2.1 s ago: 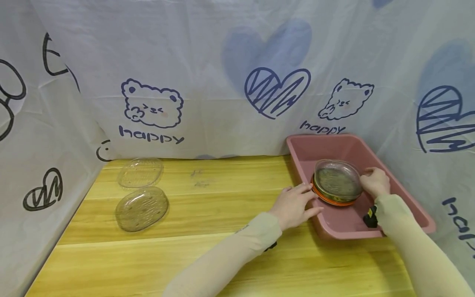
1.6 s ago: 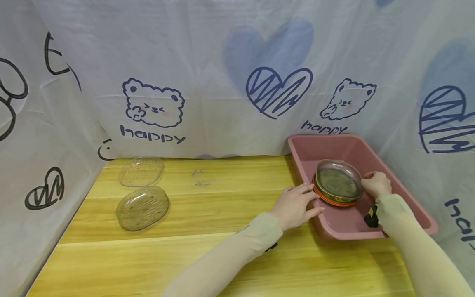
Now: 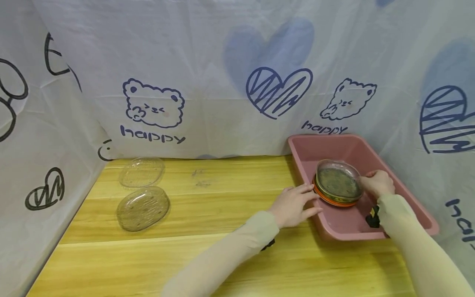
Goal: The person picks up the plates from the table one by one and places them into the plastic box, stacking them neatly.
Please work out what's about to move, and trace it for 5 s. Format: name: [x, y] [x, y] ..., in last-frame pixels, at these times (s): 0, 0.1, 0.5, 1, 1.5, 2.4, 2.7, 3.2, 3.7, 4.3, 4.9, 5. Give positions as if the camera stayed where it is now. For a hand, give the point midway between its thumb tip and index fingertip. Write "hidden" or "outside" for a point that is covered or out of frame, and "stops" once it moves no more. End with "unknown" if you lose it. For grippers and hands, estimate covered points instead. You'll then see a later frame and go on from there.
brown translucent plastic plate: [143, 208] [143, 208] [143, 208] [143, 208] [143, 208] [144, 208] [145, 207] [154, 208] [175, 208] [203, 209] [221, 198] [224, 196]
left hand: [314, 199] [311, 198] [276, 183] [219, 172] [166, 173] [131, 191] [131, 197] [139, 205] [160, 202] [190, 194] [208, 183] [212, 181]

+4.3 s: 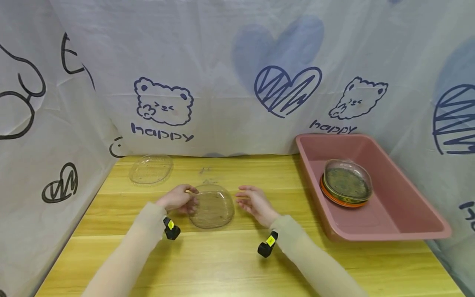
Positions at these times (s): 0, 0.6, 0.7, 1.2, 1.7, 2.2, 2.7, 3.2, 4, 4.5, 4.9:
brown translucent plastic plate: [210, 206] [228, 196] [231, 193] [245, 187] [248, 193] [250, 193] [251, 193] [256, 191] [282, 171] [314, 160] [335, 158]
left hand: [198, 192] [216, 181] [219, 179] [230, 172] [232, 174] [236, 174] [236, 174] [232, 175] [249, 166] [276, 165] [297, 173]
right hand: [238, 188] [257, 186] [257, 186] [261, 180] [259, 182] [259, 187] [260, 187] [265, 185] [292, 165] [321, 157] [339, 155]

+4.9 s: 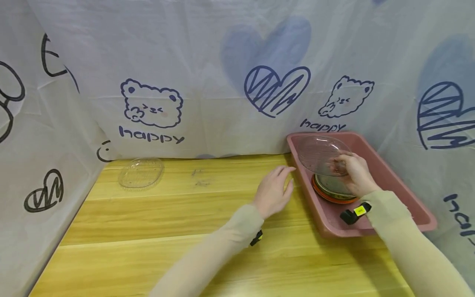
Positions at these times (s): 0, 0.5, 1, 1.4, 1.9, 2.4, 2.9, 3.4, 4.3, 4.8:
brown translucent plastic plate: [325, 157] [338, 156] [343, 162] [343, 166] [343, 173] [343, 173] [340, 174] stops
left hand: [289, 172] [312, 188] [315, 194] stops
right hand: [329, 153] [339, 154] [345, 158] [350, 161] [352, 166] [351, 167] [356, 167] [356, 174] [350, 178] [350, 180]

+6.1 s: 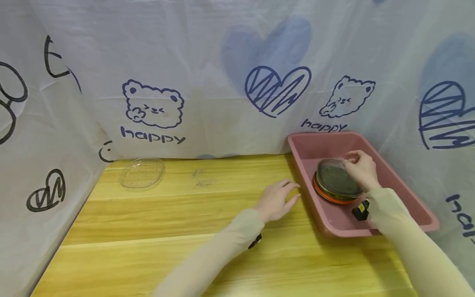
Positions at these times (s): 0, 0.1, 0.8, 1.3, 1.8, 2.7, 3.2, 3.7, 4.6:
clear plastic plate: [142, 172] [142, 172] [142, 172] [142, 172] [142, 172] [144, 173] [154, 179] [168, 187] [169, 190]
left hand: [295, 188] [286, 185] [216, 171] [181, 173] [169, 179] [168, 181] [173, 179] [184, 182] [153, 172]
right hand: [336, 157] [329, 154] [267, 157] [237, 174] [229, 181] [224, 185] [221, 185] [217, 187] [211, 189]

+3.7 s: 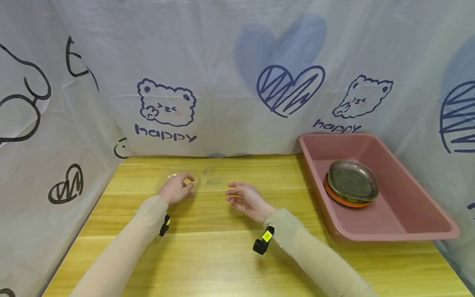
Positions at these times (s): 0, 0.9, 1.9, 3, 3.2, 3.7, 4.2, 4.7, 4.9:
clear plastic plate: [179, 185] [180, 187] [181, 187] [181, 187] [181, 187] [182, 187] [185, 186] [195, 184] [201, 182]
left hand: [194, 180] [165, 169] [164, 177] [167, 181] [167, 181] [167, 181] [170, 181] [179, 178] [185, 176]
right hand: [227, 186] [221, 187] [214, 188] [214, 189] [215, 189] [216, 191] [222, 191] [233, 190] [237, 188]

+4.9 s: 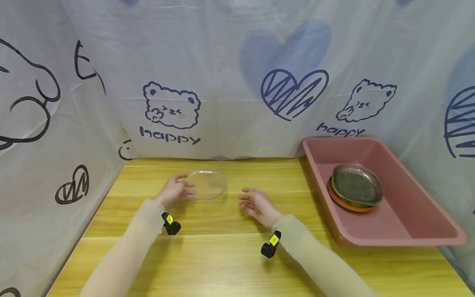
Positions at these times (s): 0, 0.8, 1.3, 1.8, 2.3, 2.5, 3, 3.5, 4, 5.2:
clear plastic plate: [205, 184] [231, 184] [240, 189] [247, 189] [251, 188] [253, 187] [258, 183] [271, 173] [293, 162] [352, 161]
left hand: [189, 177] [214, 177] [223, 180] [229, 181] [228, 178] [229, 179] [229, 178] [237, 176] [257, 174] [317, 196]
right hand: [241, 190] [253, 182] [255, 183] [257, 186] [260, 185] [261, 184] [267, 180] [280, 170] [300, 162] [353, 160]

